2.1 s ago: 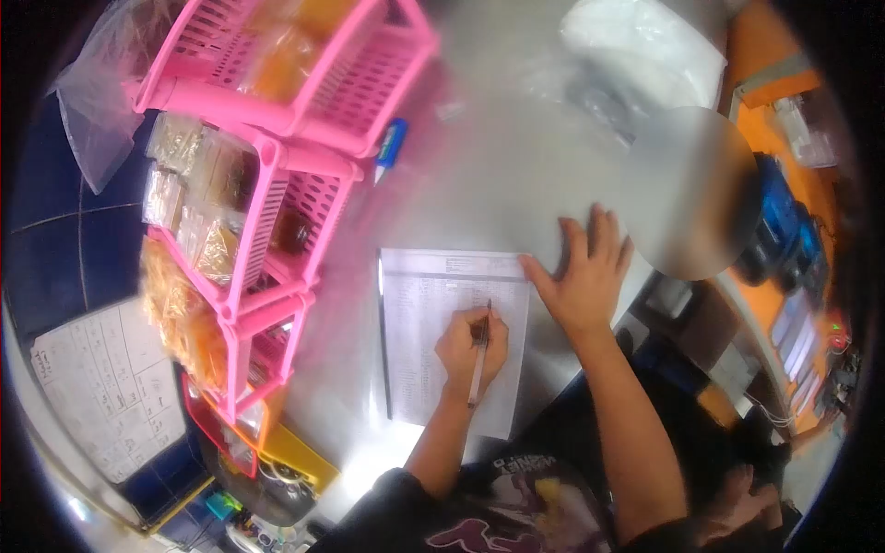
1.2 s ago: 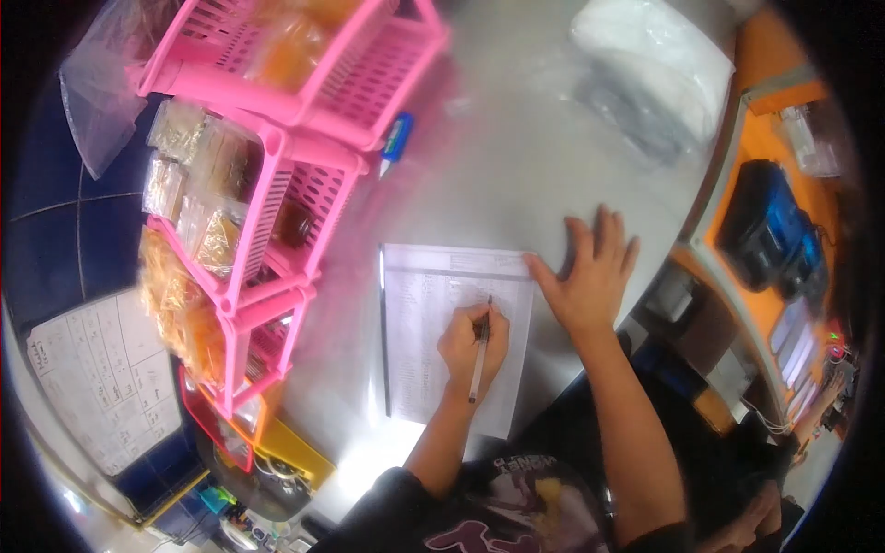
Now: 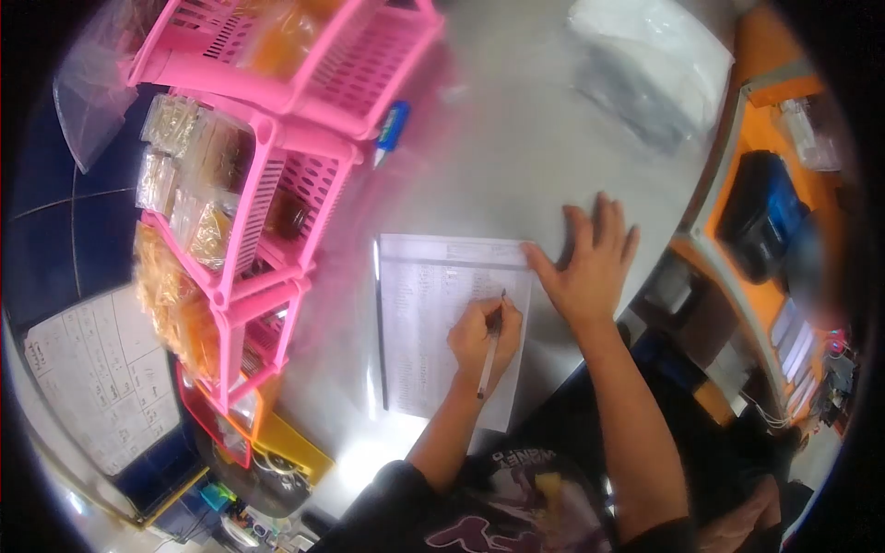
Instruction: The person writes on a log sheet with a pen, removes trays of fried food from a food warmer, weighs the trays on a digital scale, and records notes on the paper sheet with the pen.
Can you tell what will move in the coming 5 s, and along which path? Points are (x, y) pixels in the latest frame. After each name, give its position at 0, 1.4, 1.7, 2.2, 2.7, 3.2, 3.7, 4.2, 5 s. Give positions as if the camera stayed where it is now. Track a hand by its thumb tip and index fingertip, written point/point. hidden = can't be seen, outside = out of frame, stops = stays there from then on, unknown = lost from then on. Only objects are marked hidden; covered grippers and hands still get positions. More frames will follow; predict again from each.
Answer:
pen: (491, 351) (491, 395) (497, 399) (502, 400) (502, 400) (510, 404) (637, 342) (642, 259) (648, 260)
left hand: (511, 300)/(499, 304) (505, 385)/(496, 379) (515, 390)/(499, 386) (514, 392)/(496, 392) (508, 396)/(499, 388) (518, 396)/(506, 393) (644, 329)/(643, 307) (654, 247)/(630, 223) (655, 245)/(632, 215)

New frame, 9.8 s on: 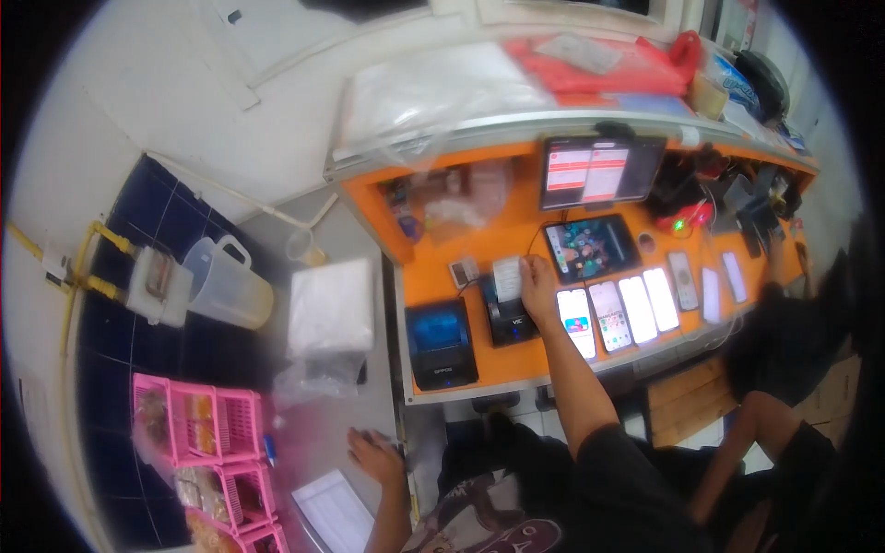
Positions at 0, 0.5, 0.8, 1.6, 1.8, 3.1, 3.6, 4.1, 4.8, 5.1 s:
pen: (379, 441) (381, 440) (378, 440) (385, 442) (386, 442) outside stops
left hand: (375, 435)/(353, 429) (375, 436)/(355, 431) (374, 438)/(352, 432) (376, 432)/(364, 431) (374, 434)/(361, 434) (367, 548)/(362, 548) stops
right hand: (523, 261)/(523, 264) (522, 262)/(532, 268) (549, 223)/(552, 233) (498, 381)/(506, 377) (497, 374)/(509, 371) (325, 458)/(328, 450) (325, 459)/(328, 450) unknown

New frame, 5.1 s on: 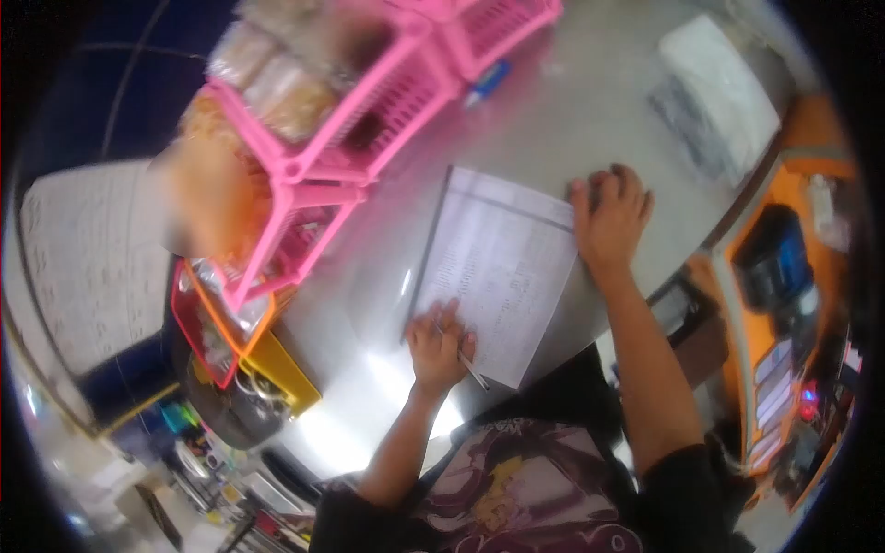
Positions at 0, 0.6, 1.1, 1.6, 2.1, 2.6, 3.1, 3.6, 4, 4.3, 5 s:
pen: (465, 361) (476, 442) (450, 469) (436, 483) (429, 524) (384, 552) outside outside outside hidden hidden
sliding glass warmer door: hidden hidden hidden hidden outside outside outside outside outside outside (257, 546)
left hand: (468, 331)/(457, 329) (469, 433)/(440, 434) (527, 485)/(528, 486) (429, 485)/(438, 474) (424, 523)/(425, 517) (431, 532)/(428, 525) outside outside outside outside outside
right hand: (580, 186)/(598, 180) (603, 163)/(608, 144) (441, 450)/(440, 434) (414, 520)/(414, 511) (327, 547)/(327, 542) outside outside outside (247, 537)/(245, 538) (238, 529)/(234, 529) outside

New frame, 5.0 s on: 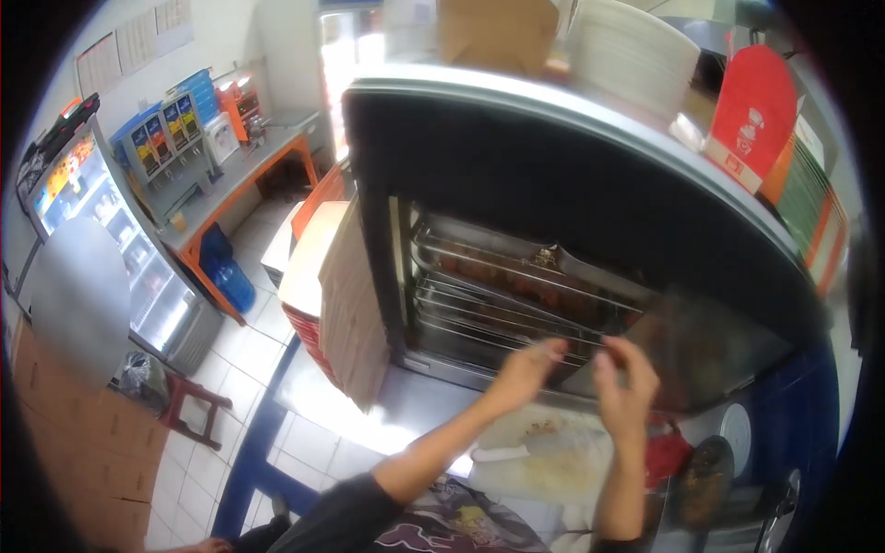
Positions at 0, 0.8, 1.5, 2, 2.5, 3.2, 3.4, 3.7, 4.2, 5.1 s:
pen: hidden (441, 328) (456, 389) stops
large metal tray of fried chicken: (519, 288) (528, 298) (514, 315) stops
left hand: (553, 351)/(560, 340) (472, 315)/(467, 329) (484, 375)/(481, 401) (481, 374)/(482, 402) (480, 377)/(478, 410) (481, 379)/(478, 412) (480, 378)/(479, 412) (482, 378)/(481, 411) (482, 379)/(483, 407) (480, 378)/(485, 404)
right hand: (602, 359)/(608, 342) (588, 356)/(614, 334) (562, 372)/(571, 362) (506, 366)/(507, 356) (509, 343)/(511, 336) (515, 347)/(517, 342) (521, 346)/(524, 343) (516, 362)/(520, 359) (516, 379)/(521, 373) (512, 387)/(520, 372)

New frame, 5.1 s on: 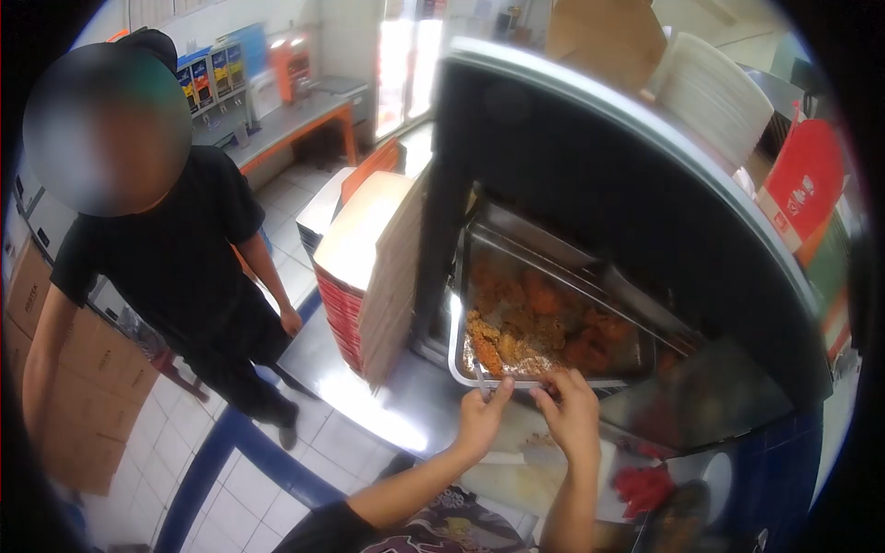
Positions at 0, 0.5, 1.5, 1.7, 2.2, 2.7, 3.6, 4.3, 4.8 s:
pen: (481, 383) (481, 382) (482, 382) (482, 383) (488, 305) (481, 243) (471, 215) (485, 265) hidden
large metal tray of fried chicken: (548, 321) (548, 320) (546, 320) (547, 319) (552, 302) (552, 302) (552, 302) hidden hidden
steel tray with small fried bits: (649, 303) (649, 303) (649, 303) (649, 303) (649, 303) (652, 306) (659, 310) (574, 505) outside
steel tray with fried strips: (542, 238) (542, 238) (542, 238) (542, 238) (542, 238) (540, 244) (537, 241) (567, 264) (561, 524)
left hand: (507, 379)/(504, 407) (506, 380)/(504, 408) (506, 379)/(502, 407) (507, 378)/(501, 407) (508, 311)/(513, 325) (508, 230)/(516, 234) (508, 214)/(508, 224) (551, 259)/(538, 276) outside/(553, 522)
right hand: (537, 393)/(547, 380) (536, 392)/(545, 381) (538, 393)/(549, 379) (537, 393)/(548, 378) (554, 358)/(562, 337) (672, 314)/(664, 311) (676, 321)/(664, 324) outside unknown

